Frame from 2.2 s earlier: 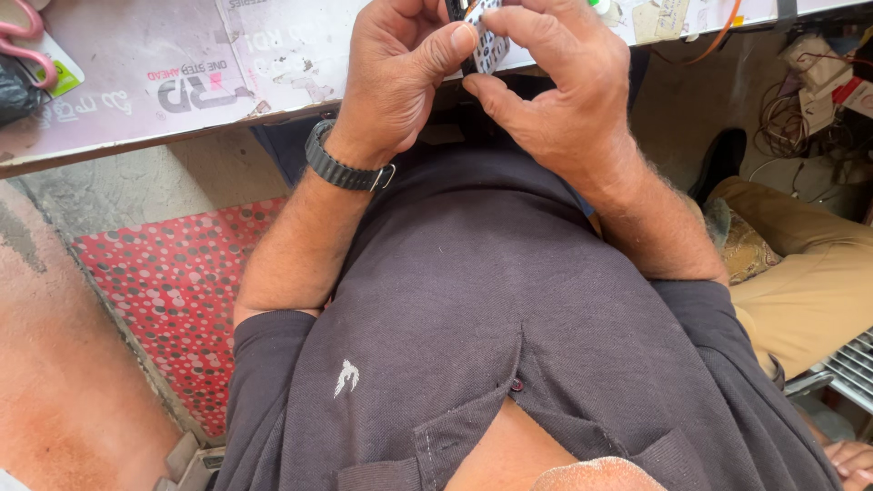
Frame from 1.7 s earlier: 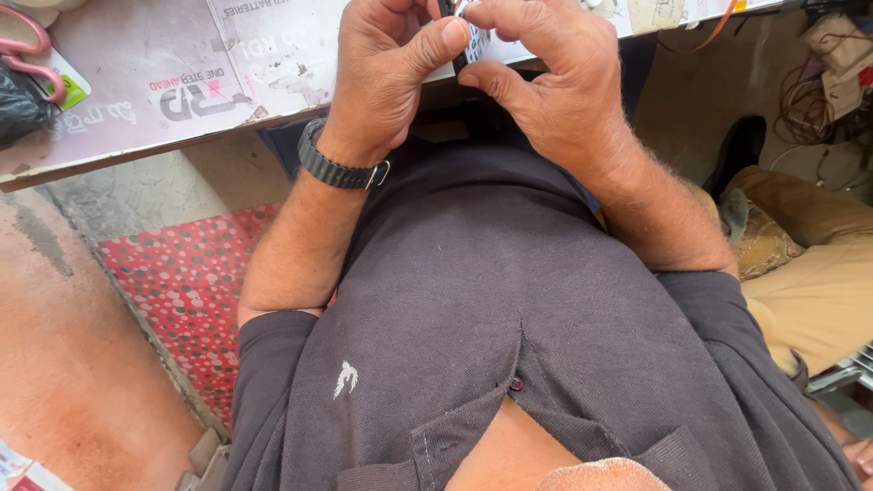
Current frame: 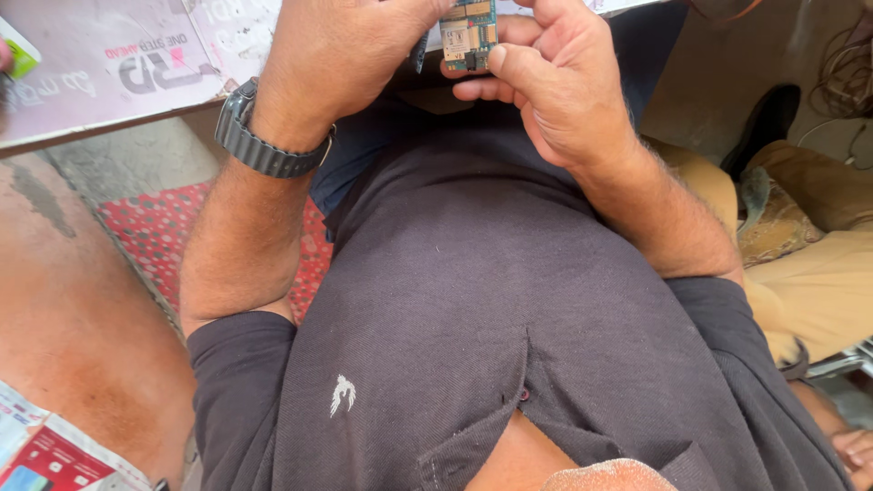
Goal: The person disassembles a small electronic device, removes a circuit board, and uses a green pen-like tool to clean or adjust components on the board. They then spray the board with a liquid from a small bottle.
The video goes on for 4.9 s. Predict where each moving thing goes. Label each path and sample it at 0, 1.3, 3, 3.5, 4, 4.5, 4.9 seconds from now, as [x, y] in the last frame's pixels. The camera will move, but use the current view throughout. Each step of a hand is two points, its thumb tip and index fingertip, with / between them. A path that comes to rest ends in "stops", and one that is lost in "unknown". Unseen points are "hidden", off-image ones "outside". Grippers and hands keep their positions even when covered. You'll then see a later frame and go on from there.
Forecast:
teal phone circuit board: [469, 30] [475, 47] [462, 54] [471, 39] stops
black plastic phone casing: hidden [409, 59] hidden [406, 44] [407, 33] stops
right hand: [495, 47]/[474, 0] [509, 75]/[526, 41] [479, 83]/[505, 36] [494, 77]/[524, 44] stops

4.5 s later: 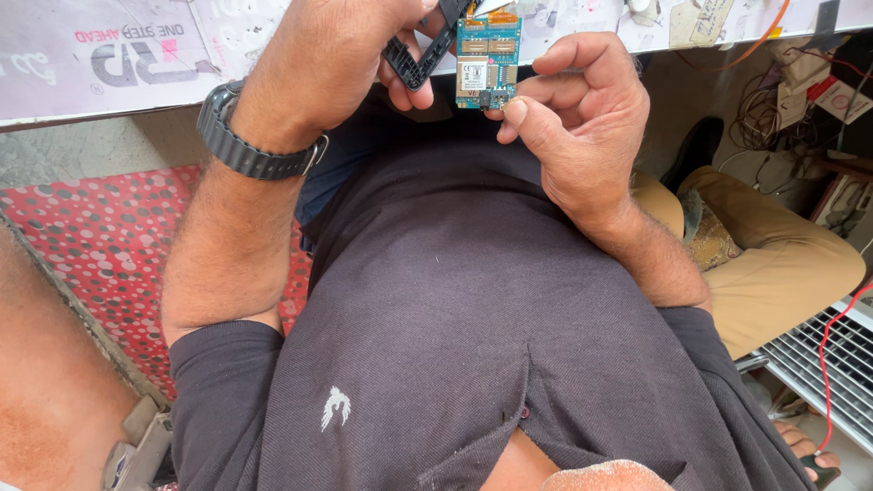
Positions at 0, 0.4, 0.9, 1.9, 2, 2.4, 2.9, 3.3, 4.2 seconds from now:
black plastic phone casing: [428, 46] [429, 44] [436, 15] [432, 3] [428, 3] [427, 1] [423, 7] [423, 14] [427, 21]
left hand: outside/[430, 26] outside/[434, 25] [430, 26]/[436, 31] [443, 47]/[451, 19] [441, 47]/[449, 15] [438, 41]/[450, 6] [449, 40]/[448, 15] [445, 56]/[442, 16] [442, 65]/[451, 19]
right hand: [516, 100]/[546, 73] [514, 98]/[543, 72] [512, 96]/[540, 62] [503, 98]/[528, 62] [501, 98]/[526, 62] [500, 96]/[523, 61] [501, 96]/[525, 62] [499, 103]/[522, 68] [553, 45]/[587, 36]

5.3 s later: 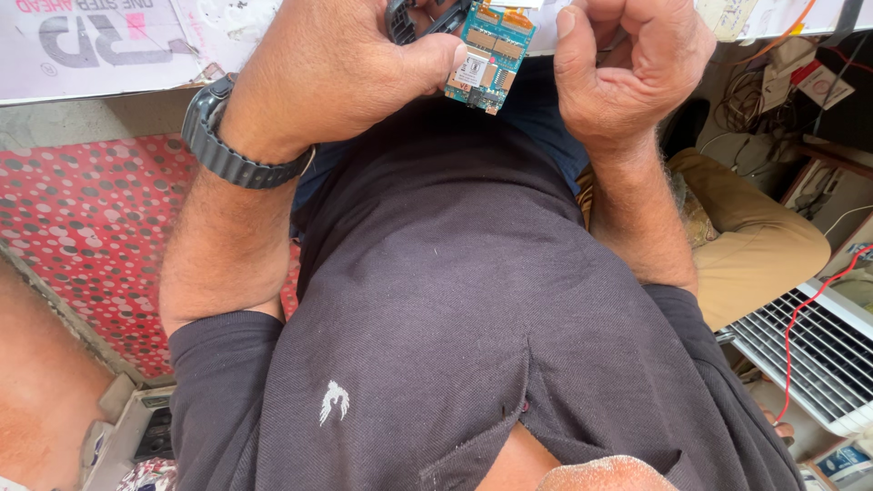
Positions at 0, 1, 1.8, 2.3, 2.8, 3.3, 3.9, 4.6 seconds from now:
black plastic phone casing: [427, 16] [426, 14] [429, 1] stops
right hand: [566, 7]/[602, 1] [565, 6]/[592, 7] [568, 0]/[595, 5] outside/[595, 1] outside outside outside outside/[592, 3]

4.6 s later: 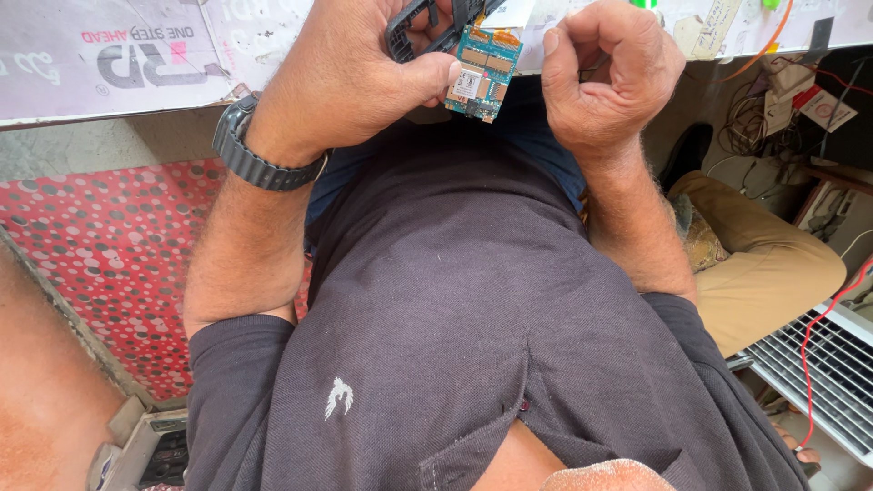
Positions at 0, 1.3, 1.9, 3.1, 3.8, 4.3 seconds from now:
left hand: [454, 67]/[459, 29] [449, 68]/[446, 39] [452, 64]/[444, 33] [452, 65]/[445, 41] [448, 69]/[439, 35] [447, 68]/[438, 40]

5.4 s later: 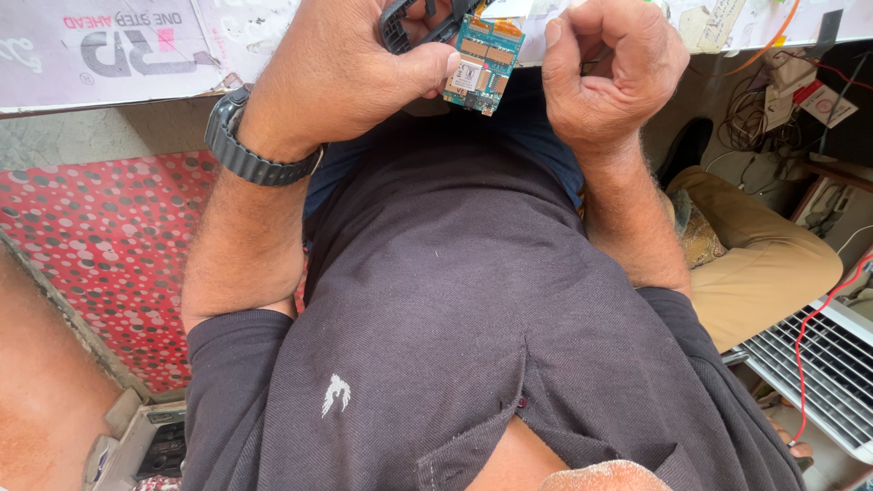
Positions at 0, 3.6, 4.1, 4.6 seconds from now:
teal phone circuit board: [484, 65] [478, 41] [481, 49] [483, 56]
left hand: [446, 55]/[439, 31] [442, 33]/[427, 24] unknown

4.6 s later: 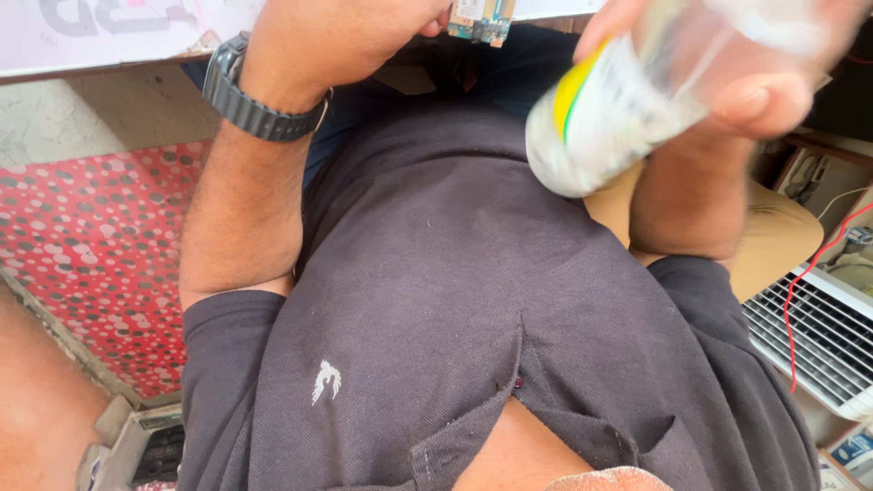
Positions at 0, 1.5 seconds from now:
small clear spray bottle: [662, 85] [584, 61]
left hand: [430, 8]/[437, 13] outside/[441, 4]
right hand: [769, 75]/outside [549, 88]/outside

